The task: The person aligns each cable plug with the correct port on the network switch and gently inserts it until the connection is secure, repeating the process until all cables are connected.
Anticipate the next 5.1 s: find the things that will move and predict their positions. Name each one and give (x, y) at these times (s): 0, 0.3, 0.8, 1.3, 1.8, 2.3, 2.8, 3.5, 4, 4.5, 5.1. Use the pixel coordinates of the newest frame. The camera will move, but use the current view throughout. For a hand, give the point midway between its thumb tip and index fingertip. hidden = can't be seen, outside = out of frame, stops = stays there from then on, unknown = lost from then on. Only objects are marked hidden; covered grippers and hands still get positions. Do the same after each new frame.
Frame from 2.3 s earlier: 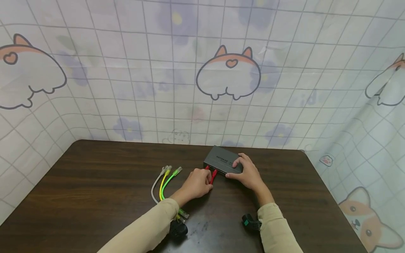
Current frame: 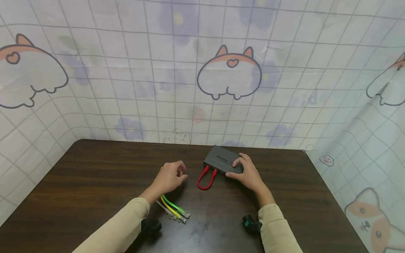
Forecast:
green ethernet cable: (164, 197) (165, 194) (164, 194) (166, 195) (173, 198) (179, 197) (180, 197) (181, 197) (184, 197) (186, 197) (188, 197)

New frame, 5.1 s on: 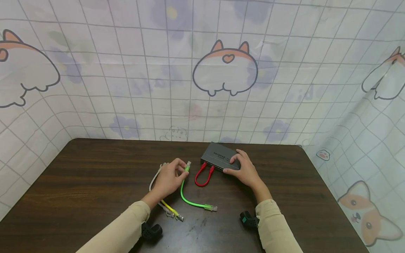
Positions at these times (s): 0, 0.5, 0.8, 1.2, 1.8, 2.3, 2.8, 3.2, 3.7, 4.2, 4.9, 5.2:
green ethernet cable: (182, 197) (183, 197) (183, 197) (185, 198) (187, 198) (189, 198) (193, 197) (194, 196) stops
left hand: (187, 169) (191, 168) (192, 168) (192, 169) (195, 169) (199, 168) (203, 169) (204, 169) stops

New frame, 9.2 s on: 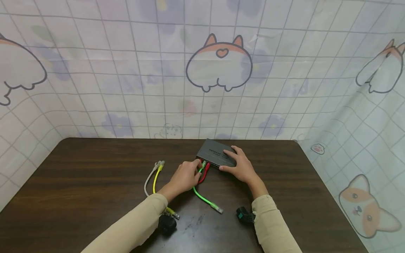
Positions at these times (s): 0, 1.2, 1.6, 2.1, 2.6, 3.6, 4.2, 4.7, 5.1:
green ethernet cable: (194, 190) (196, 178) (195, 176) (199, 170) (213, 181) (210, 180) (209, 172) (210, 171) (212, 169)
left hand: (202, 170) (214, 205) (214, 199) (216, 187) (216, 179) (215, 178) (212, 170) stops

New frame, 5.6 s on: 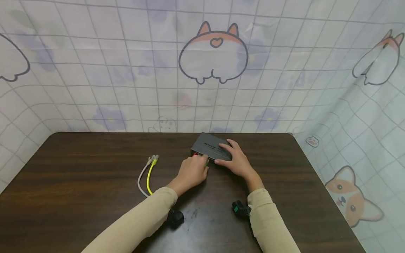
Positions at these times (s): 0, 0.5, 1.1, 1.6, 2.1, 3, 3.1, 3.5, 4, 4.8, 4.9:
green ethernet cable: (206, 162) (207, 162) (208, 162) (206, 165) (204, 169) (205, 169) (205, 169) (205, 168) (206, 166) (204, 171) (193, 179)
left hand: (206, 164) (206, 163) (207, 161) (206, 163) (204, 167) (200, 171) stops

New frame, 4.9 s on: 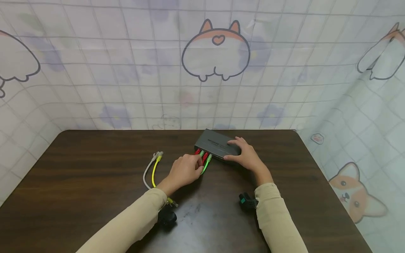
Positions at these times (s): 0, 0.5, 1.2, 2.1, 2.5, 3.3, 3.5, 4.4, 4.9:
left hand: (202, 166) (190, 165) (171, 161) (154, 158) (152, 158) (154, 158) (154, 157) (152, 154) (151, 151)

